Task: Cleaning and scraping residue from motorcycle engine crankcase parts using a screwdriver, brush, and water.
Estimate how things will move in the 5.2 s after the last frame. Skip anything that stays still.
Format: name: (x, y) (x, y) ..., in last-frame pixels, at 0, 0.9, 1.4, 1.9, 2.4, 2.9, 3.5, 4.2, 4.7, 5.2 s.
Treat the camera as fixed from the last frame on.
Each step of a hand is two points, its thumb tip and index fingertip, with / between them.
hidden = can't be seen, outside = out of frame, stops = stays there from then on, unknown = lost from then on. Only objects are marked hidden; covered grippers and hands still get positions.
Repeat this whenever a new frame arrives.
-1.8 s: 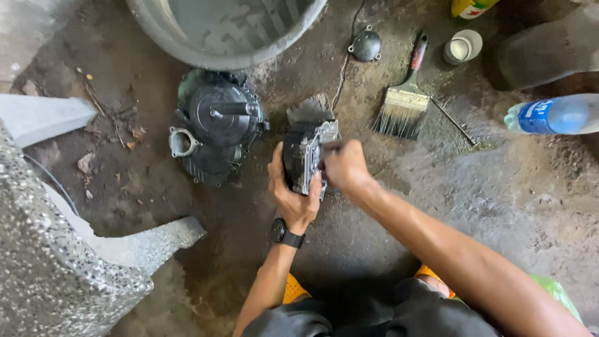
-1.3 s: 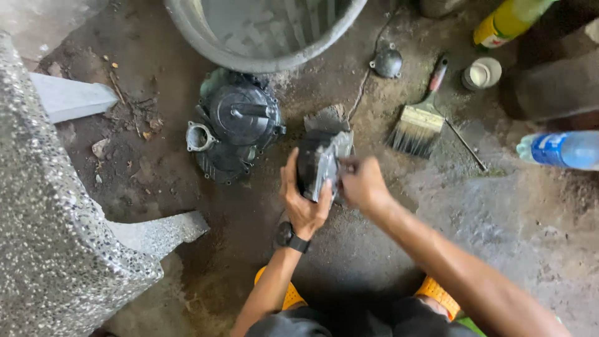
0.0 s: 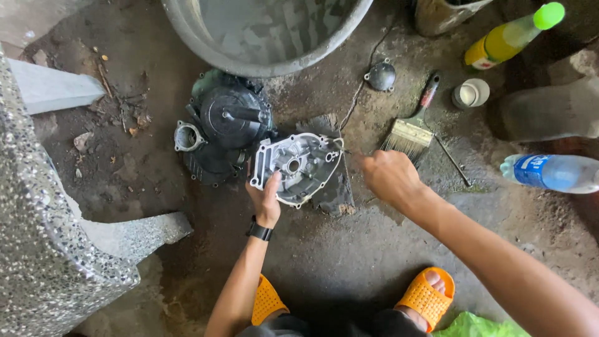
silver and black crankcase cover: (297, 168) (309, 164) (316, 172) (327, 182) (315, 152) (319, 145) (318, 149) (321, 154) (315, 161) (321, 165)
small scrubbing toothbrush: (354, 154) (337, 164) (366, 177) (357, 179) (357, 155) (329, 163) (337, 169) (347, 177) (342, 169) (344, 169)
left hand: (275, 174)/(270, 159) (291, 166)/(284, 152) (283, 188)/(290, 173) (307, 177)/(316, 166) (302, 163)/(295, 129) (306, 158)/(295, 122) (308, 159)/(296, 122) (309, 167)/(295, 129) (298, 181)/(288, 148) (302, 187)/(291, 153)
right hand: (368, 171)/(361, 166) (358, 186)/(338, 159) (374, 195)/(373, 179) (367, 194)/(361, 179) (374, 179)/(368, 158) (336, 163)/(334, 155) (383, 154)/(362, 141) (359, 188)/(352, 169) (350, 185)/(344, 170) (356, 194)/(348, 178)

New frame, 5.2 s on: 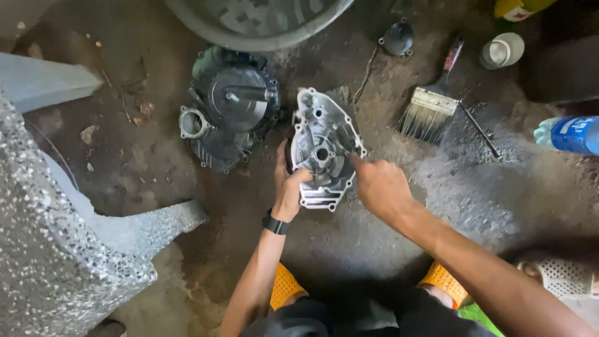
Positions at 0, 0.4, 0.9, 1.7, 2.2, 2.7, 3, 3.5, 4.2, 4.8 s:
silver and black crankcase cover: (325, 150) (325, 157) (325, 154) (322, 159) (321, 159) (316, 157) (321, 159) (320, 139) (316, 127) (313, 125)
small scrubbing toothbrush: (350, 153) (351, 172) (358, 169) (336, 155) (331, 159) (329, 153) (329, 163) (335, 162) (342, 160) (338, 147)
left hand: (306, 174)/(293, 139) (307, 175)/(294, 139) (307, 174)/(293, 138) (306, 184)/(289, 144) (305, 184)/(288, 144) (307, 187)/(284, 150) (313, 185)/(288, 148) (315, 166)/(287, 118) (309, 155)/(283, 107) (306, 159)/(280, 112)
right hand: (364, 179)/(355, 161) (368, 179)/(357, 164) (362, 170)/(356, 167) (357, 170)/(345, 153) (351, 175)/(342, 163) (334, 164)/(330, 154) (338, 169)/(331, 158) (391, 159)/(363, 139) (363, 168)/(348, 147) (349, 171)/(337, 164)

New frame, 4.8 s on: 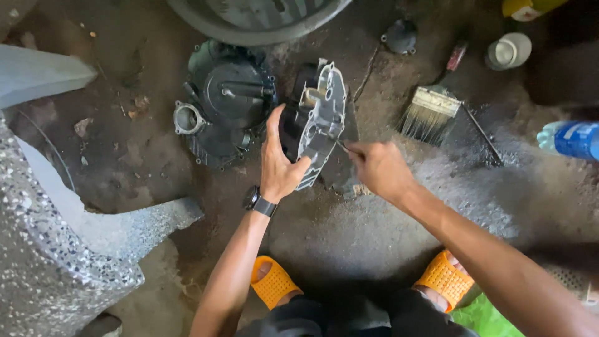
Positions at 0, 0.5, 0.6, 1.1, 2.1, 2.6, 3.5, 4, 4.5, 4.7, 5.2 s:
silver and black crankcase cover: (314, 122) (309, 124) (310, 126) (312, 119) (321, 137) (324, 134) (324, 141) (326, 142) (313, 126) (313, 124) (314, 129)
small scrubbing toothbrush: (341, 144) (328, 160) (319, 170) (328, 167) (348, 160) (349, 153) (334, 174) (364, 153) (355, 140) (356, 139) (342, 150)
left hand: (307, 157)/(281, 107) (305, 153)/(275, 109) (305, 153)/(274, 108) (311, 149)/(278, 104) (296, 159)/(293, 121) (300, 158)/(294, 121) (304, 165)/(292, 125) (314, 172)/(292, 126) (310, 156)/(281, 111) (308, 156)/(280, 110) (309, 159)/(279, 116)
right hand: (351, 170)/(339, 162) (329, 168)/(329, 162) (330, 168)/(329, 164) (378, 172)/(355, 153) (374, 172)/(352, 155) (374, 160)/(354, 149) (366, 199)/(343, 172) (384, 182)/(365, 164) (381, 168)/(360, 148) (378, 170)/(355, 150) (350, 164)/(342, 155)

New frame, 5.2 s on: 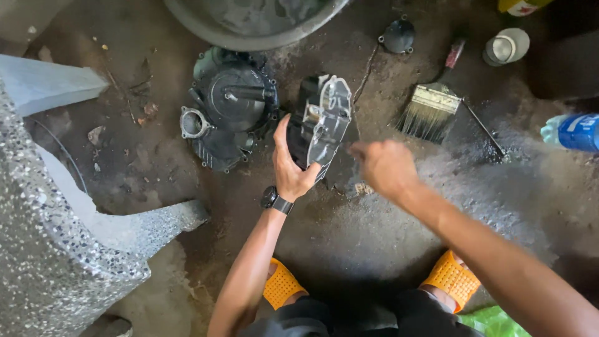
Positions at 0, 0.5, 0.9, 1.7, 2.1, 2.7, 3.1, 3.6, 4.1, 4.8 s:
silver and black crankcase cover: (320, 126) (313, 131) (315, 133) (317, 134) (318, 137) (323, 131) (320, 129) (330, 134) (325, 141) (334, 142)
small scrubbing toothbrush: (348, 147) (337, 167) (356, 158) (352, 161) (362, 159) (359, 138) (351, 153) (388, 136) (384, 137) (375, 146)
left hand: (316, 156)/(286, 114) (303, 161)/(275, 122) (308, 165)/(276, 126) (318, 160)/(281, 124) (319, 160)/(284, 123) (320, 162)/(288, 123) (310, 158)/(285, 119) (306, 157)/(313, 143) (303, 163)/(299, 129) (311, 161)/(308, 130)
right hand: (355, 161)/(348, 152) (358, 175)/(342, 159) (370, 181)/(355, 165) (377, 183)/(362, 164) (372, 169)/(364, 157) (377, 167)/(360, 150) (373, 165)/(365, 153) (407, 162)/(401, 143) (404, 161)/(400, 139) (385, 158)/(377, 139)

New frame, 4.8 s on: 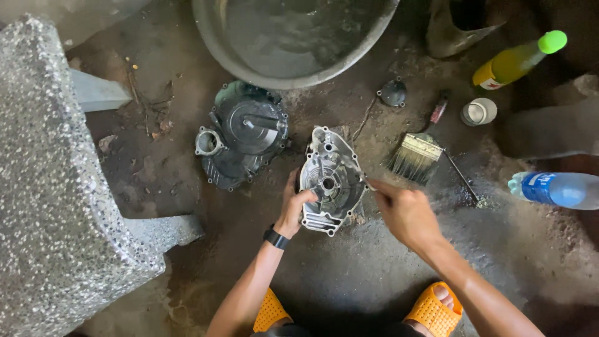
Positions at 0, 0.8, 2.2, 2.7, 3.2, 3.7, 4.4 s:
silver and black crankcase cover: (331, 181) (339, 182) (340, 182) (343, 182) (340, 179) (326, 176) (323, 175)
small scrubbing toothbrush: (369, 185) (351, 184) (349, 188) (359, 180) (362, 179) (364, 160) (348, 162)
left hand: (311, 196)/(309, 168) (323, 199)/(314, 171) (329, 199)/(316, 169) (334, 197)/(319, 166) (323, 193)/(315, 165) (311, 164)/(308, 173) (318, 165)/(309, 170)
right hand: (377, 196)/(370, 179) (355, 187)/(351, 179) (357, 195)/(352, 184) (363, 192)/(359, 181) (373, 192)/(372, 181) (387, 164)/(377, 155) (367, 178)/(356, 162)

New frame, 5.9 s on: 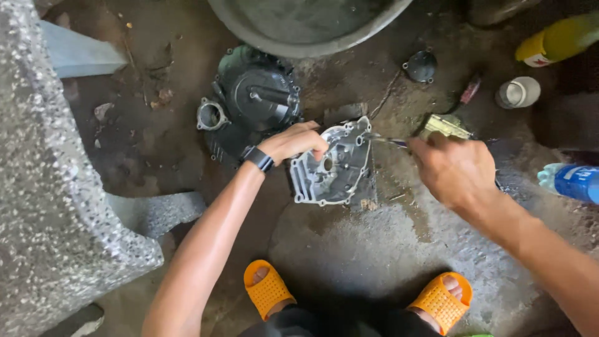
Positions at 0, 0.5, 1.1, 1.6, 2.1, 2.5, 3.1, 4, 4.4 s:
silver and black crankcase cover: (332, 164) (329, 170) (339, 166) (341, 164) (340, 166) (336, 165) (330, 164) (330, 150) (330, 141)
small scrubbing toothbrush: (393, 141) (364, 150) (372, 149) (381, 153) (382, 155) (397, 162) (353, 152) (387, 165) (402, 145)
left hand: (320, 155)/(309, 156) (318, 158)/(313, 157) (329, 157)/(316, 156) (330, 152)/(322, 156) (329, 157)/(324, 152) (321, 160)/(319, 140) (318, 162)/(318, 147) (305, 171)/(305, 126) (306, 170)/(298, 124)
right hand: (418, 164)/(405, 151) (379, 164)/(368, 151) (397, 162)/(387, 152) (390, 165)/(386, 155) (396, 170)/(391, 159) (413, 181)/(405, 166) (375, 172)/(361, 152) (406, 186)/(399, 170) (421, 176)/(417, 152)

